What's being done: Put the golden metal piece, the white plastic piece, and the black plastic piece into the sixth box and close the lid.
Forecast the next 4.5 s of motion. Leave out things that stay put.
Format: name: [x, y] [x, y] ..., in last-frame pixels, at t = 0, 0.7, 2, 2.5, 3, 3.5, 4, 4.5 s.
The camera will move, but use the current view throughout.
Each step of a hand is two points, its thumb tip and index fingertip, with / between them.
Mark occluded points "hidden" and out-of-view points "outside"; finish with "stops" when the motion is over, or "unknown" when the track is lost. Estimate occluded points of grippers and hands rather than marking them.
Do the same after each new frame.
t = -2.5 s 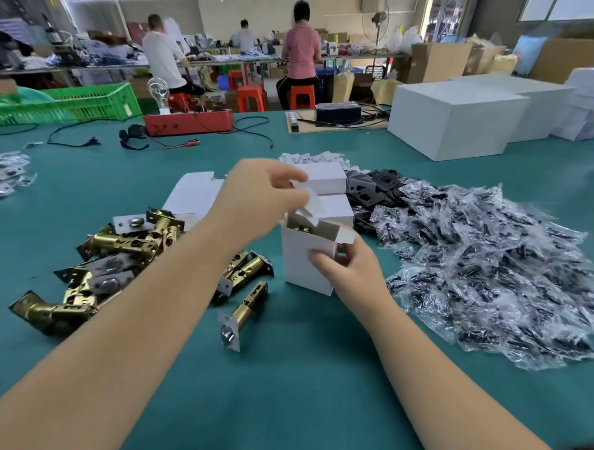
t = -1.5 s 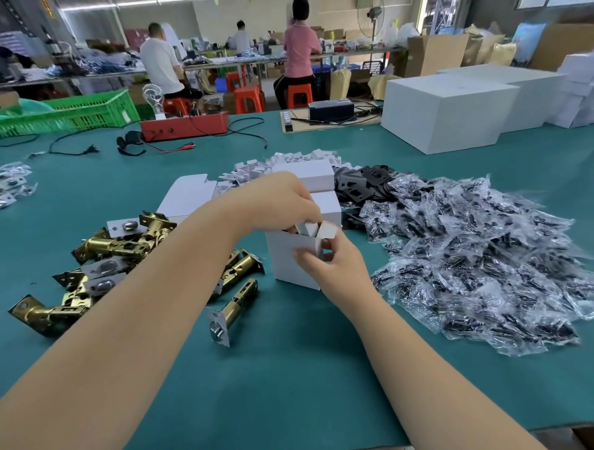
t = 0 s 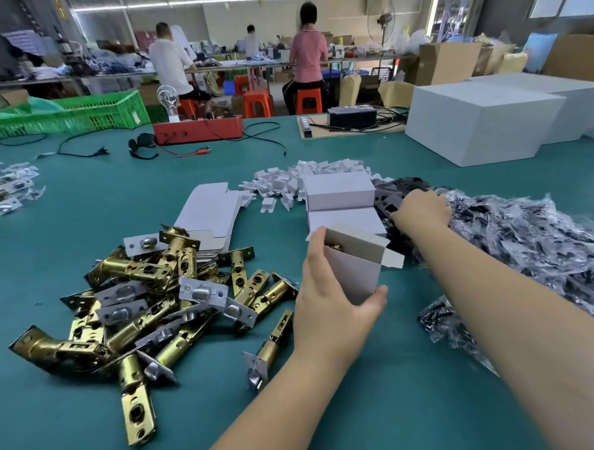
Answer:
small white cardboard box: [353, 264] [357, 272] [371, 273] [373, 268] [366, 274] [356, 269] [343, 261] [355, 266]
clear bag of screws: hidden hidden [431, 232] [471, 218] [383, 261] [358, 253] [345, 249] hidden
left hand: [387, 290]/[330, 228] [385, 292]/[330, 219] [395, 307]/[362, 238] [393, 303]/[356, 234] [393, 305]/[356, 234] [387, 294]/[331, 222] [373, 282]/[318, 223] [372, 272]/[350, 240]
right hand: [397, 210]/[418, 203] [368, 222]/[368, 236] [456, 207]/[446, 198] [513, 197]/[522, 194] [389, 243]/[381, 258] [407, 239]/[387, 223] [364, 245]/[363, 238] [365, 246]/[358, 222]

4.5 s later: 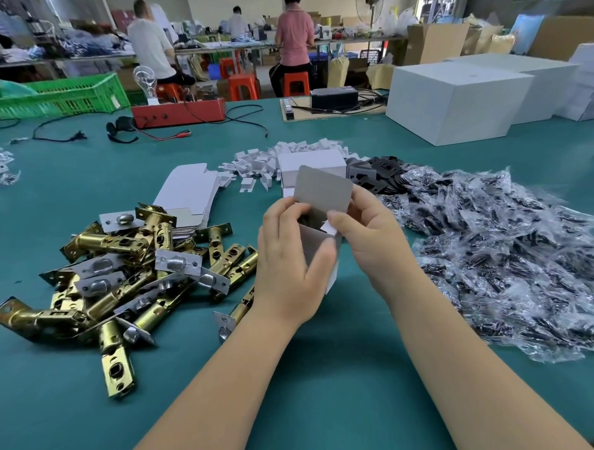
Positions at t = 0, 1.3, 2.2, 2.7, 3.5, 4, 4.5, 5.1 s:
small white cardboard box: [318, 232] [315, 254] [318, 256] [319, 254] [318, 255] [311, 251] [314, 215] [327, 193]
left hand: [331, 235]/[315, 209] [288, 210]/[302, 205] [287, 213]/[302, 208] [291, 214]/[304, 208] [293, 212]/[297, 206] [270, 202]/[276, 198] [280, 220]/[275, 208] [315, 232]/[300, 202]
right hand: [329, 214]/[319, 190] [315, 216]/[309, 206] [320, 215]/[307, 207] [320, 219]/[305, 209] [309, 234]/[310, 206] [315, 286]/[308, 236] [336, 213]/[343, 194] [351, 207]/[363, 183]

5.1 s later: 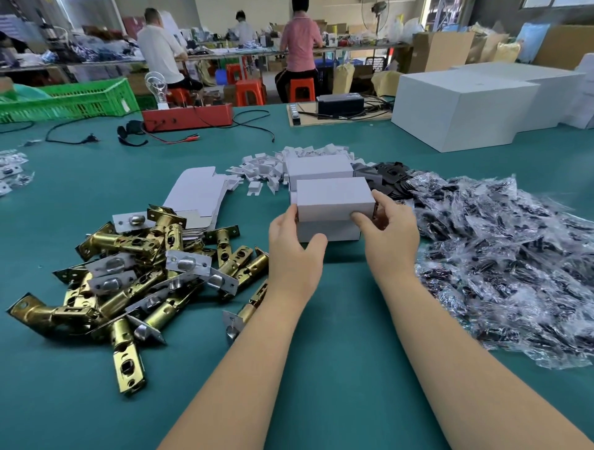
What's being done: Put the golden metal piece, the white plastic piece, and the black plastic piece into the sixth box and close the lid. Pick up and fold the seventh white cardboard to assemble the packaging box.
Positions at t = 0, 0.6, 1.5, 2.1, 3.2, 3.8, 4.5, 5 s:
white folding cardboard box: [197, 192] [197, 192] [197, 192] [197, 192] [222, 157] [344, 227] [341, 226] [298, 260]
left hand: [322, 235]/[308, 206] [326, 241]/[291, 206] [327, 246]/[291, 208] [288, 222]/[288, 237] [190, 176]/[213, 182] [345, 262]/[335, 244] [336, 255]/[322, 227] [275, 214]/[333, 222]
right hand: [357, 212]/[370, 188] [340, 224]/[354, 189] [336, 236]/[349, 215] [313, 254]/[322, 234] [316, 258]/[315, 235] [360, 239]/[351, 225] [359, 236]/[351, 227] [326, 242]/[335, 257]

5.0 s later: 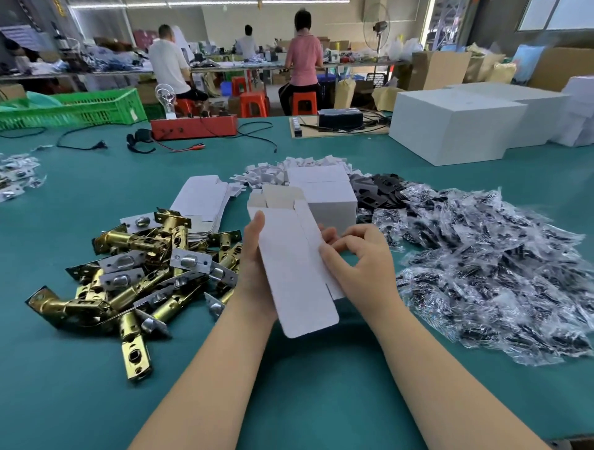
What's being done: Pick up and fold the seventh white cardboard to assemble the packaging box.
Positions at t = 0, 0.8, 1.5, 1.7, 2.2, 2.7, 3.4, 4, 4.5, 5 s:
white folding cardboard box: [295, 260] [303, 300] [336, 246] [340, 243] [318, 245] [321, 263] [319, 284] [332, 299] [340, 279] [322, 217]
left hand: [275, 216]/[328, 226] [335, 245]/[363, 258] [311, 230]/[320, 257] [315, 231]/[299, 264] [303, 220]/[284, 201] [304, 227]/[299, 199] [282, 217]/[298, 235] [301, 246]/[322, 231] [299, 239]/[316, 226] [280, 222]/[271, 198]
right hand: [322, 245]/[330, 259] [332, 235]/[338, 222] [358, 221]/[359, 247] [366, 219]/[367, 247] [328, 233]/[330, 216] [323, 233]/[346, 198] [313, 243]/[321, 225] [317, 254]/[316, 236] [336, 230]/[327, 240] [357, 210]/[344, 211]

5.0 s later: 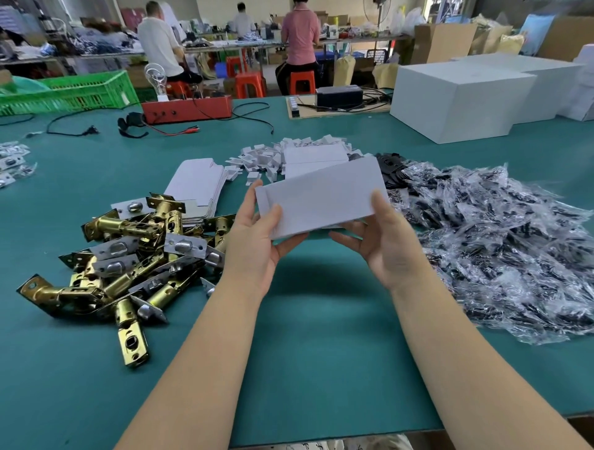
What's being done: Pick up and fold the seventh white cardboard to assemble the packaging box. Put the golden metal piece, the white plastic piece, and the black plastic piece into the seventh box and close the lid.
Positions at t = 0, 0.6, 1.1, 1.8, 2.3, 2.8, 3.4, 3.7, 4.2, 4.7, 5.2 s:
white folding cardboard box: [320, 198] [332, 214] [339, 220] [345, 225] [348, 208] [326, 223] [319, 237] [319, 238] [319, 245] [318, 248] [317, 253]
left hand: [276, 204]/[267, 179] [271, 195]/[282, 187] [283, 197]/[301, 187] [321, 234]/[294, 198] [341, 239]/[295, 194] [314, 221]/[311, 203] [291, 200]/[308, 212] [275, 216]/[284, 181] [294, 207]/[311, 197] [299, 224]/[319, 219] [286, 205]/[307, 241]
right hand: [357, 188]/[343, 191] [348, 208]/[348, 203] [356, 212]/[355, 208] [353, 220]/[357, 209] [403, 189]/[374, 183] [327, 236]/[349, 189] [322, 235]/[332, 196] [357, 203]/[351, 189] [347, 208]/[349, 204] [333, 223]/[337, 179] [326, 216]/[332, 226]

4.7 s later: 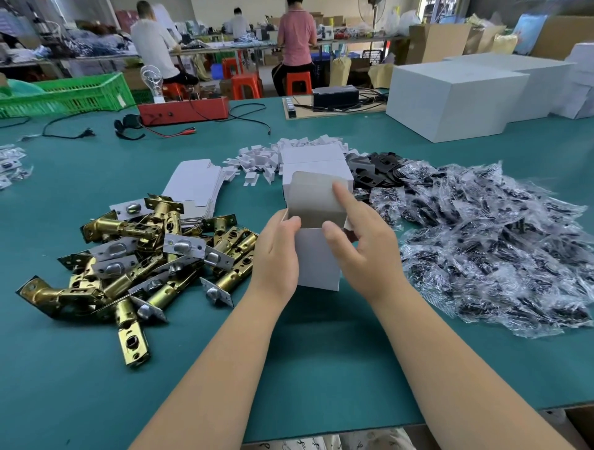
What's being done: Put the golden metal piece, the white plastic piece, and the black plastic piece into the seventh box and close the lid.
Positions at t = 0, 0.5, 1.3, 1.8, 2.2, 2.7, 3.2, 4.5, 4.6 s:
white folding cardboard box: [316, 246] [315, 250] [313, 252] [311, 252] [310, 260] [316, 262] [317, 258] [313, 225] [313, 224]
golden metal door latch: [223, 251] [223, 251] [223, 256] [238, 174] [313, 184] [304, 174] [294, 176] hidden hidden
left hand: [297, 223]/[317, 217] [284, 204]/[306, 239] [246, 233]/[236, 235] [251, 144]/[226, 107] [334, 159]/[321, 131] [322, 154]/[301, 127] [306, 153]/[293, 136] [264, 167]/[257, 181] [252, 170]/[251, 180]
right hand: [331, 221]/[334, 178] [323, 214]/[330, 225] [330, 216]/[326, 217] [312, 232]/[322, 211] [308, 234]/[320, 213] [307, 234]/[320, 214] [306, 238]/[314, 210] [317, 218]/[328, 198] [314, 221]/[325, 204]

